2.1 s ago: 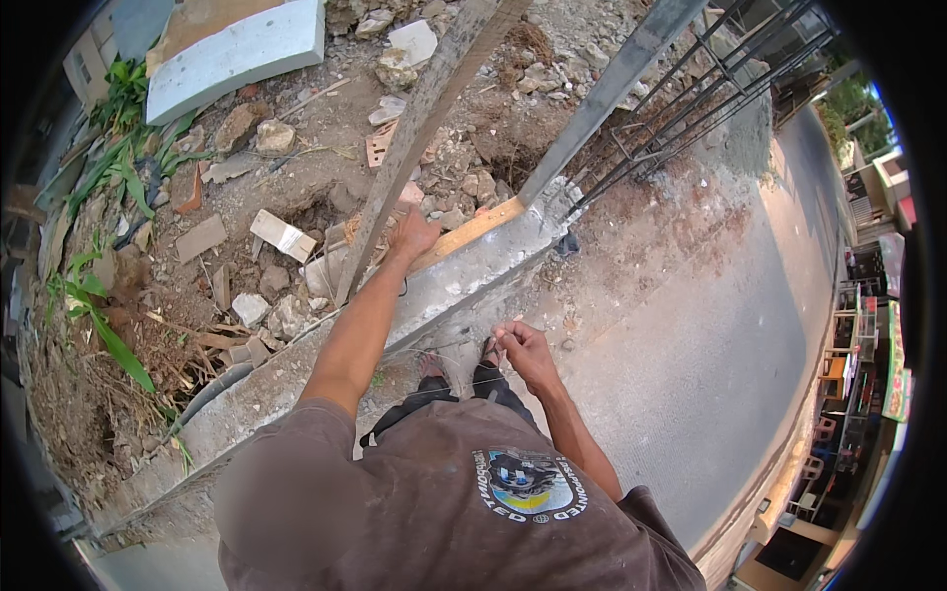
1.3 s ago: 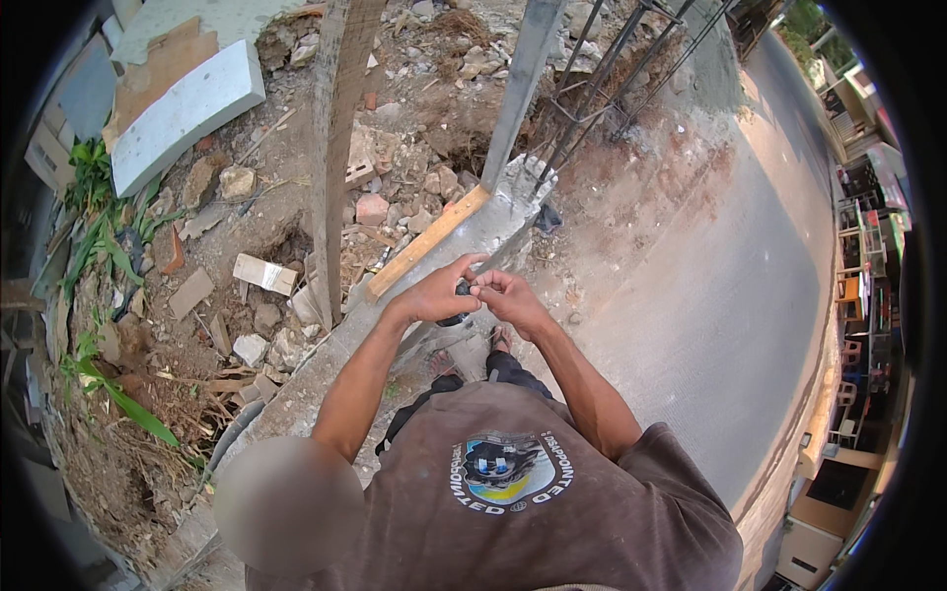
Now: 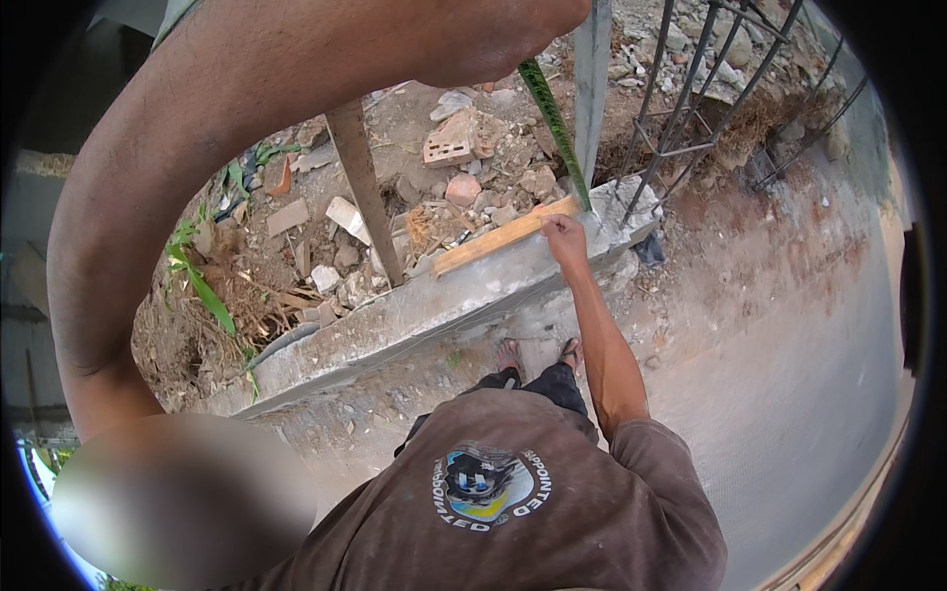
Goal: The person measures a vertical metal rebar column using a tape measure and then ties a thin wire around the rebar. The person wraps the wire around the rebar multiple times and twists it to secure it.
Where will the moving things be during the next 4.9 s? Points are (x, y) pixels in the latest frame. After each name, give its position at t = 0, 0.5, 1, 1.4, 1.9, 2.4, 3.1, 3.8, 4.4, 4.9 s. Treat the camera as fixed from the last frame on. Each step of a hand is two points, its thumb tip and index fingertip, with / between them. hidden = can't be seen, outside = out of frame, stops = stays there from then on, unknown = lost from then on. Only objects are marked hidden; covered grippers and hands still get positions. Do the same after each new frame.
black tape measure with green blade: (550, 118) (496, 112) (469, 112) (459, 110) (483, 108) (579, 103) (619, 135) (607, 118) (593, 76) (596, 92)
small orange brick fragment: hidden hidden hidden hidden hidden (507, 197) (529, 216) (553, 239) (604, 124) (606, 108)
thin white string: hidden (505, 273) (512, 271) (540, 259) (523, 264) (511, 288) (489, 330) (504, 332) (518, 315) hidden
left hand: (511, 14)/(447, 17) (400, 9)/(351, 26) (369, 22)/(330, 37) (381, 22)/(339, 37) (407, 9)/(365, 18) (555, 6)/outside outside outside outside outside
right hand: (544, 219)/(540, 223) (493, 212)/(492, 212) (514, 198)/(516, 193) (545, 200)/(554, 188) (543, 197)/(543, 195) (507, 203)/(512, 203) (525, 257)/(525, 257) (546, 245)/(550, 240) (592, 134)/(589, 127) (600, 117)/(604, 106)

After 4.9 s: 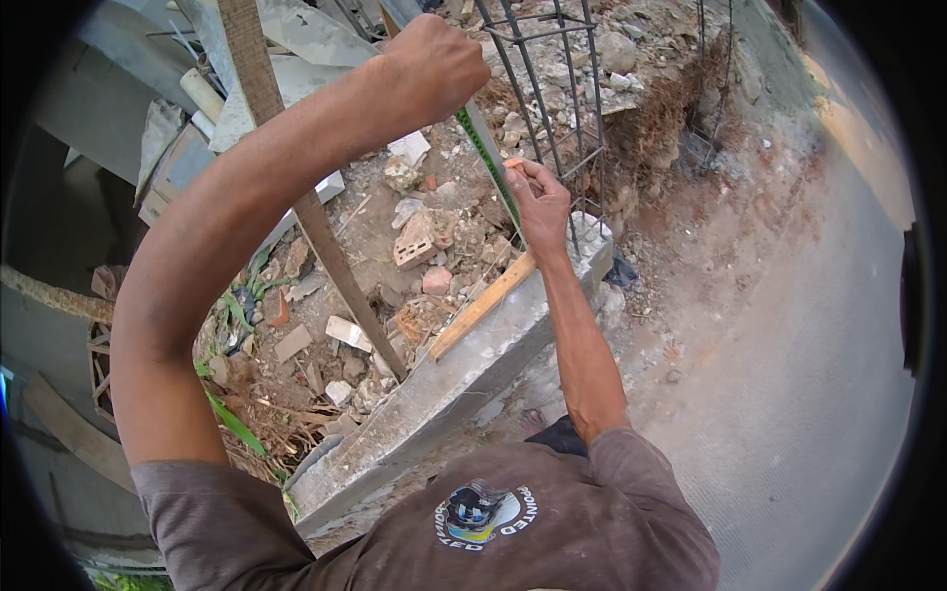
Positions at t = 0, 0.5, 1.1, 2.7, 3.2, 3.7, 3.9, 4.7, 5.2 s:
small orange brick fragment: (512, 163) (501, 157) (498, 150) (520, 166) (510, 165) (547, 222) (542, 229) (527, 220) (535, 217)
thin white string: hidden hidden (454, 290) hidden hidden (515, 354) (509, 360) hidden hidden
left hand: (444, 79)/(437, 80) (440, 76)/(434, 76) (441, 75)/(433, 77) (445, 88)/(433, 88) (428, 90)/(420, 89) (428, 85)/(421, 81) (419, 86)/(411, 83) (423, 83)/(407, 84) (424, 90)/(407, 89)
right hand: (509, 171)/(512, 162) (497, 166)/(502, 153) (493, 160)/(497, 148) (515, 174)/(517, 167) (505, 176)/(508, 169) (541, 227)/(542, 222) (537, 235)/(538, 229) (523, 226)/(526, 218) (530, 220)/(532, 216)

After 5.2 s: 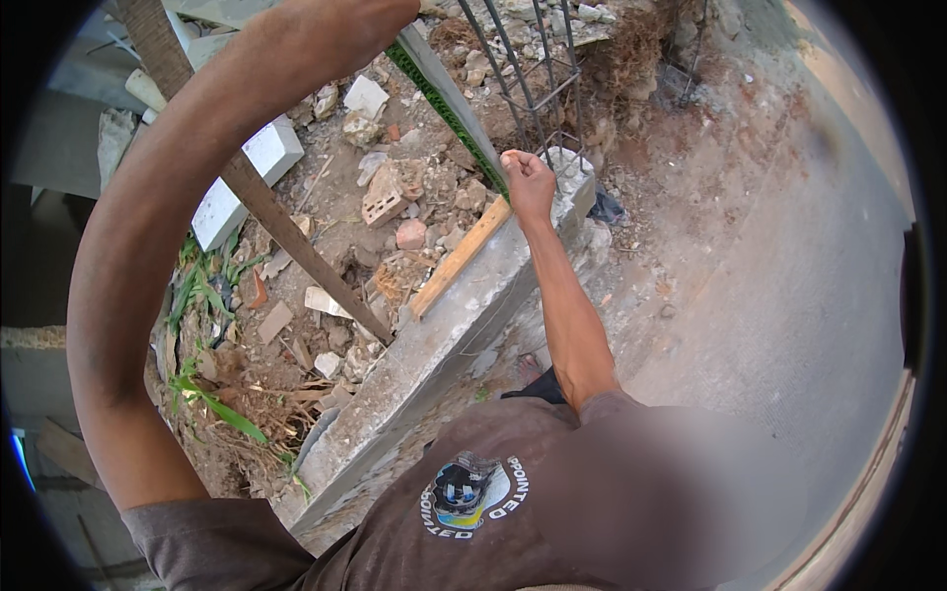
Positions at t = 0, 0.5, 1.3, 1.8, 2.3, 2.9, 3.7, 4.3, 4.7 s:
black tape measure with green blade: (441, 108) (368, 227) (340, 249) (419, 390) (457, 418) (417, 413) (386, 397) (372, 404) (372, 404)
small orange brick fragment: (507, 157) (543, 212) (504, 242) stops
thin white string: hidden (520, 291) (515, 293) (514, 310) hidden hidden (460, 357) (534, 347) (508, 399)
left hand: (360, 32)/(341, 33) (275, 255)/(260, 265) (272, 290)/(256, 294) (373, 437)/(379, 454) (419, 465)/(426, 469) (414, 447)/(417, 442) (394, 393)/(380, 381) (418, 385)/(415, 379) (468, 419)/(481, 422)
right hand: (503, 160)/(505, 155) (541, 213)/(543, 212) (558, 224)/(535, 223) (529, 252)/(528, 261) (596, 228)/(594, 239) (518, 249)/(525, 229) (477, 293)/(478, 290) (609, 157)/(610, 158) (614, 119)/(618, 122)

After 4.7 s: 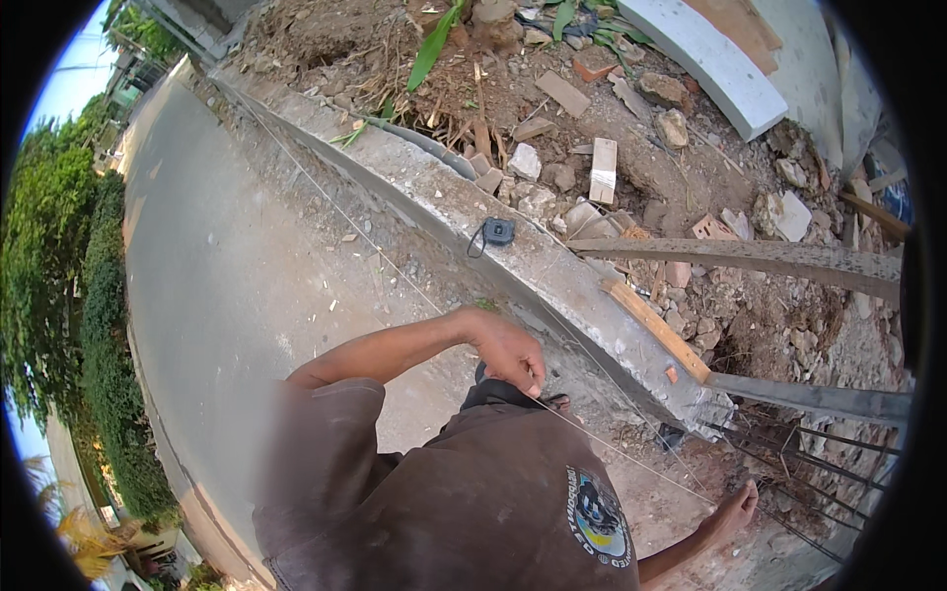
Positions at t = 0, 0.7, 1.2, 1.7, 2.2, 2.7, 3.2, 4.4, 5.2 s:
thin white string: (540, 402) (690, 412) (711, 392) (713, 374) (724, 381) (733, 366) (746, 363) (744, 366) (746, 349)
left hand: (539, 391)/(526, 392) (676, 384)/(669, 369) (688, 374)/(683, 361) (698, 354)/(698, 346) (707, 369)/(705, 360) (723, 350)/(721, 346) (770, 339)/(759, 355) (756, 360)/(747, 364) (764, 303)/(765, 296)
right hand: (751, 482)/(747, 481) (702, 457)/(701, 455) (730, 418)/(728, 413) (733, 400)/(733, 395) (737, 403)/(735, 397) (746, 389)/(745, 386) (749, 384)/(746, 380) (747, 383)/(744, 378) (731, 391)/(727, 387)

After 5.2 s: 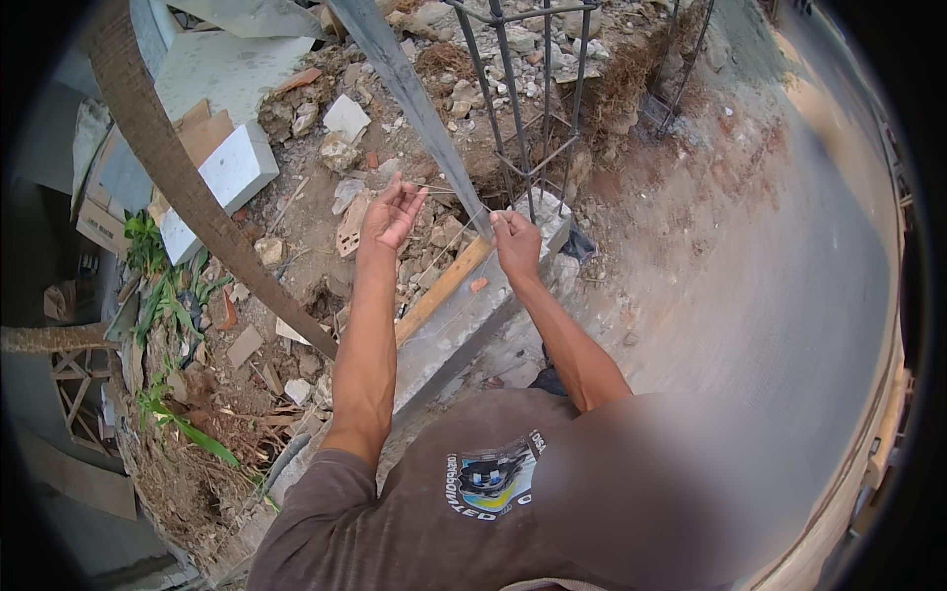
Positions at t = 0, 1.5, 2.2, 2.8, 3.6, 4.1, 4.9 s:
thin white string: (450, 199) (488, 205) (445, 235) (442, 317) (416, 413) (481, 280) (463, 237)
left hand: (400, 183)/(400, 175) (439, 249)/(447, 244) (420, 263)/(439, 271) (403, 393)/(416, 409) (359, 520)/(368, 517) (401, 344)/(417, 342) (451, 271)/(457, 276)
right hand: (494, 215)/(492, 218) (572, 245)/(550, 236) (464, 230)/(453, 226) (504, 232)/(492, 232) (498, 239)/(488, 242) (513, 334)/(505, 337) (508, 284)/(501, 277)

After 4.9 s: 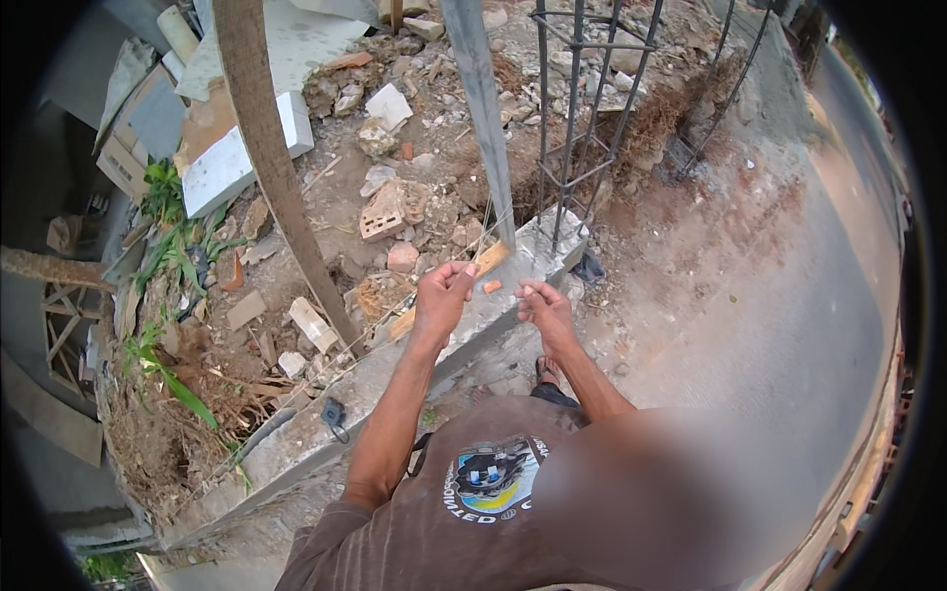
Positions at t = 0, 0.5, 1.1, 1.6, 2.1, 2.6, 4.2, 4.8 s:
thin white string: (488, 236) (478, 246) (486, 227) (482, 201) (509, 201) (494, 183) (476, 194) (434, 235)
left hand: (473, 266)/(477, 272) (467, 266)/(467, 274) (486, 219)/(484, 225) (474, 185)/(482, 190) (476, 185)/(485, 192) (486, 168)/(486, 175) (448, 180)/(451, 187) (390, 234)/(391, 238)
right hand: (523, 289)/(516, 282) (487, 221)/(478, 218) (488, 237)/(477, 239) (482, 222)/(470, 225) (526, 214)/(516, 215) (523, 180)/(513, 177) (503, 255)/(505, 236) (478, 206)/(471, 200)

